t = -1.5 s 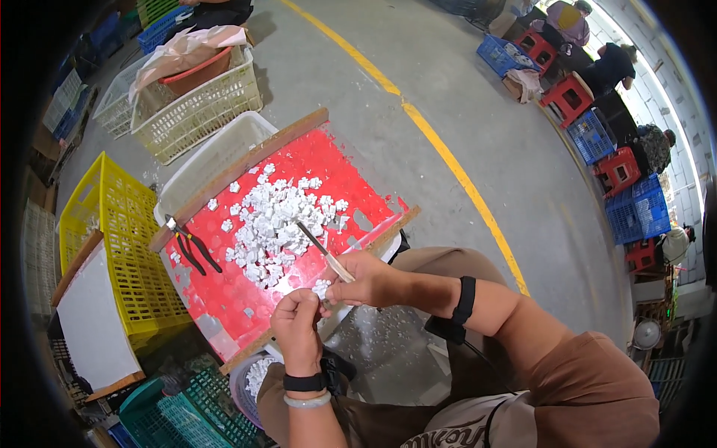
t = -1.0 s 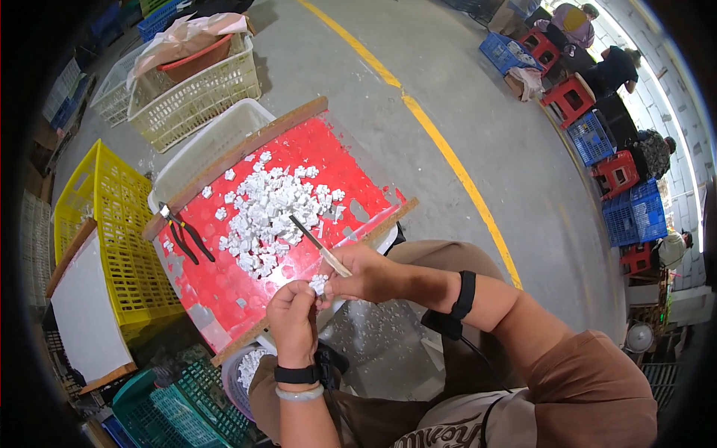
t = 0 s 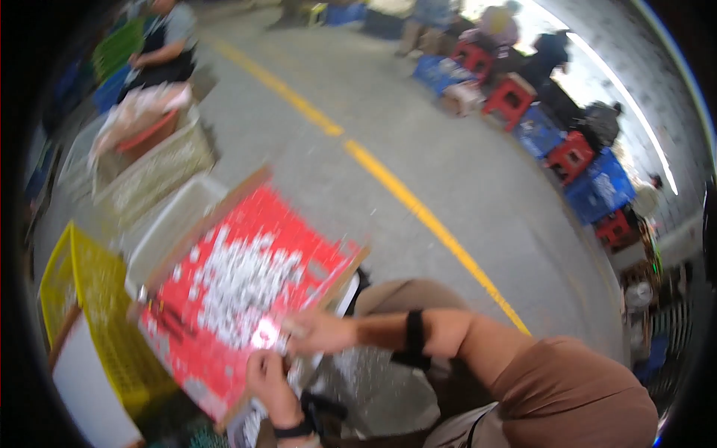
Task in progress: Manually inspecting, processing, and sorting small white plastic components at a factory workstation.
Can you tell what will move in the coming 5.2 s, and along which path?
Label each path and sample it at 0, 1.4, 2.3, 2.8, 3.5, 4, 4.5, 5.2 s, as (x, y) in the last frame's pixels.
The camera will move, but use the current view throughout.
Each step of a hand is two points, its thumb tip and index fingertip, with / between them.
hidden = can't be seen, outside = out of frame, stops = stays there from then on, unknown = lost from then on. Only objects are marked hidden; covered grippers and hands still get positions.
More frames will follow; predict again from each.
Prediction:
wrapped-handle metal trimming knife: (286, 324) (283, 310) (322, 293) (325, 300) (326, 325) (328, 306) (330, 307) (333, 316)
left hand: (273, 352)/(277, 357) (281, 348)/(273, 340) (275, 348)/(270, 336) (276, 348)/(270, 337) (277, 349)/(272, 343) (270, 347)/(270, 334) (271, 350)/(276, 336) (274, 351)/(273, 340)
right hand: (292, 349)/(285, 338) (281, 336)/(284, 333) (308, 306)/(301, 306) (311, 321)/(302, 317) (306, 339)/(297, 334) (305, 322)/(300, 326) (306, 330)/(299, 326) (314, 339)/(302, 332)

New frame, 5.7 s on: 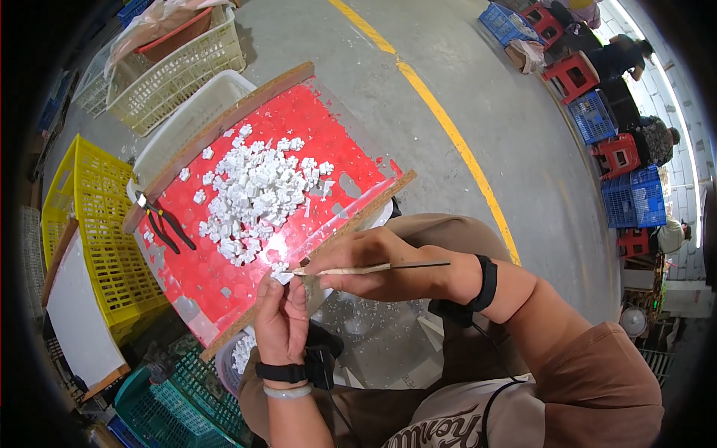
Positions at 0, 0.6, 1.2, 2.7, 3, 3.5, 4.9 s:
wrapped-handle metal trimming knife: (364, 270) (364, 274) (359, 225) (368, 241) (370, 249) (362, 237) (365, 273)
right hand: (331, 286)/(315, 272) (329, 290)/(315, 276) (324, 249)/(320, 262) (339, 264)/(322, 266) (334, 274)/(324, 270) (330, 260)/(322, 269) (327, 289)/(320, 281)

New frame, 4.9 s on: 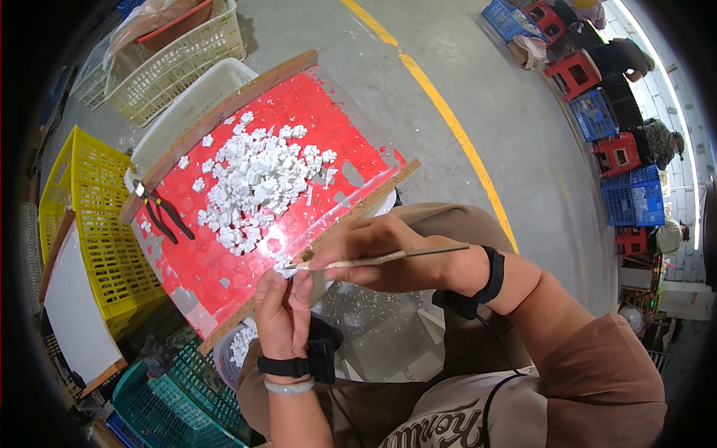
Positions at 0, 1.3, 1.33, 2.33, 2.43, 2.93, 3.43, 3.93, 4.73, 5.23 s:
wrapped-handle metal trimming knife: (372, 261) (381, 263) (381, 263) (323, 244) (314, 230) (310, 225) (307, 221) (306, 221) (351, 217) (378, 244)
small white paw-shaped plastic piece: (285, 269) (294, 270) (294, 270) (303, 268) (303, 263) (301, 263) (299, 265) (297, 263) (284, 274) (287, 273)
left hand: (275, 275)/(281, 266) (282, 275)/(288, 267) (282, 276)/(288, 267) (292, 273)/(292, 260) (295, 275)/(291, 261) (296, 271)/(289, 265) (297, 273)/(287, 270) (294, 277)/(277, 263) (286, 282)/(278, 270) (281, 283)/(277, 256)
right hand: (332, 277)/(325, 268) (336, 277)/(338, 272) (335, 277)/(338, 272) (316, 263)/(314, 257) (316, 260)/(318, 255) (311, 260)/(317, 256) (304, 262)/(308, 262) (306, 259)/(310, 263) (347, 172)/(327, 229) (338, 277)/(323, 265)

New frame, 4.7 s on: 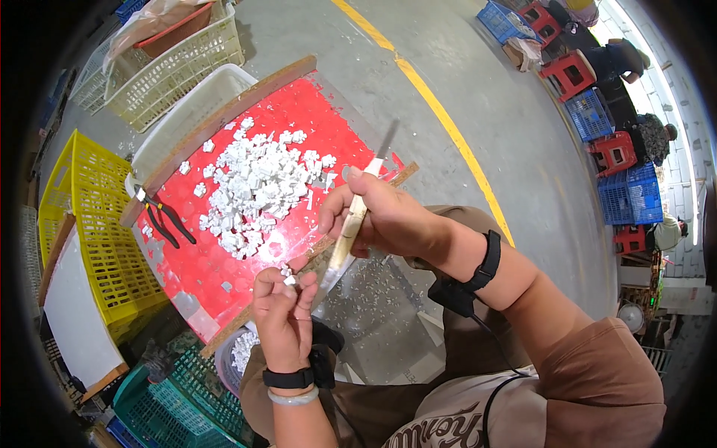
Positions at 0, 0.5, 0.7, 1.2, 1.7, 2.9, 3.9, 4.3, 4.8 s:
wrapped-handle metal trimming knife: (354, 218) (380, 245) (382, 251) (385, 277) (388, 282) (392, 292) (266, 225) (283, 229) (310, 229)
small white paw-shaped plastic piece: (288, 276) (291, 275) (291, 274) (294, 274) (292, 271) (293, 272) (294, 295) (297, 298) (301, 301)
small white paw-shaped plastic piece: hidden hidden hidden hidden hidden hidden hidden (277, 256) (291, 264)
left hand: (289, 283)/(282, 271) (284, 285)/(280, 258) (284, 283)/(282, 258) (285, 280)/(287, 258) (284, 282)/(290, 265) (286, 280)/(285, 255) (281, 288)/(284, 280) (273, 273)/(272, 264) (287, 272)/(290, 269)
right hand: (350, 174)/(330, 230) (342, 277)/(326, 265) (342, 283)/(324, 273) (345, 294)/(334, 286) (346, 293)/(334, 287) (348, 294)/(336, 283) (276, 227)/(278, 221) (287, 260)/(294, 258) (308, 262)/(307, 262)

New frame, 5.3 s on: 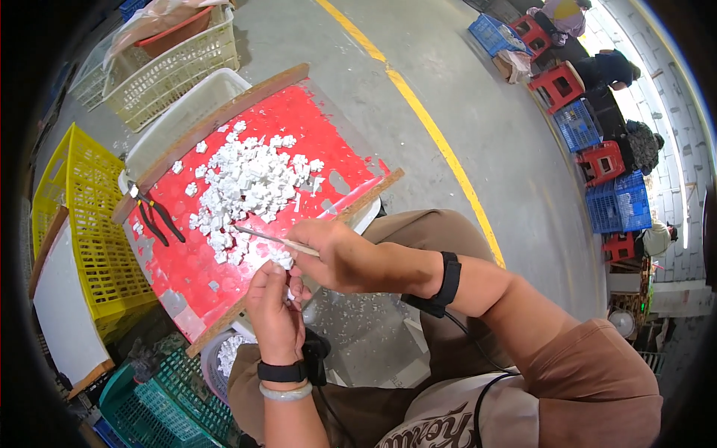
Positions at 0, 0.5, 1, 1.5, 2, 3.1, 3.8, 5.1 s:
wrapped-handle metal trimming knife: (290, 243) (325, 229) (311, 226) (310, 227) (311, 227) (314, 223) (362, 239) (353, 225)
small white paw-shaped plastic piece: (290, 295) hidden hidden hidden (274, 289) (287, 301) stops
left hand: (274, 266)/(284, 265) (276, 269)/(278, 268) (283, 268)/(284, 261) (285, 268)/(283, 265) (289, 267)/(286, 269) (273, 271)/(276, 260) (263, 276)/(274, 268) (271, 276)/(279, 264)
right hand: (294, 253)/(295, 250) (321, 273)/(321, 264) (307, 264)/(307, 249) (305, 265)/(308, 254) (304, 266)/(307, 256) (301, 254)/(299, 244) (331, 264)/(316, 258) (327, 245)/(314, 253)

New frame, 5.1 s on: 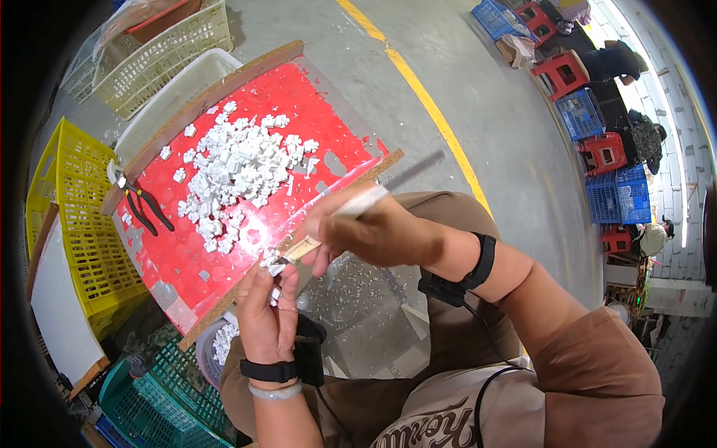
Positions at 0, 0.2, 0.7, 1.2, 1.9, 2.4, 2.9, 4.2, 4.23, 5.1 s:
wrapped-handle metal trimming knife: (347, 212) (350, 208) (354, 239) (346, 214) (266, 197) (265, 214) (298, 222) (298, 223) (298, 222) (371, 230)
small white paw-shaped plastic piece: (274, 297) (272, 294) (271, 294) (265, 296) (270, 296) (261, 317) hidden (292, 303) (292, 302) (285, 300)
small white paw-shaped plastic piece: (272, 262) (266, 260) (268, 259) (258, 261) (269, 283) hidden hidden (295, 290) (295, 289) (285, 288)
small white paw-shaped plastic piece: hidden hidden hidden hidden hidden (259, 222) (271, 259) (293, 262) (293, 261) (280, 259)
left hand: (260, 267)/(269, 254) (255, 269)/(263, 256) (258, 265)/(265, 252) (243, 269)/(256, 256) (258, 279)/(269, 273) (231, 276)/(243, 301) (262, 271)/(263, 260) (282, 263)/(296, 254) (281, 264)/(297, 254) (267, 264)/(285, 247)
right hand: (319, 236)/(304, 243) (318, 217)/(310, 234) (314, 263)/(308, 260) (317, 224)/(307, 241) (272, 203)/(270, 202) (266, 227)/(275, 219) (295, 269)/(283, 251) (304, 260)/(293, 253) (305, 259)/(293, 251) (332, 260)/(319, 250)

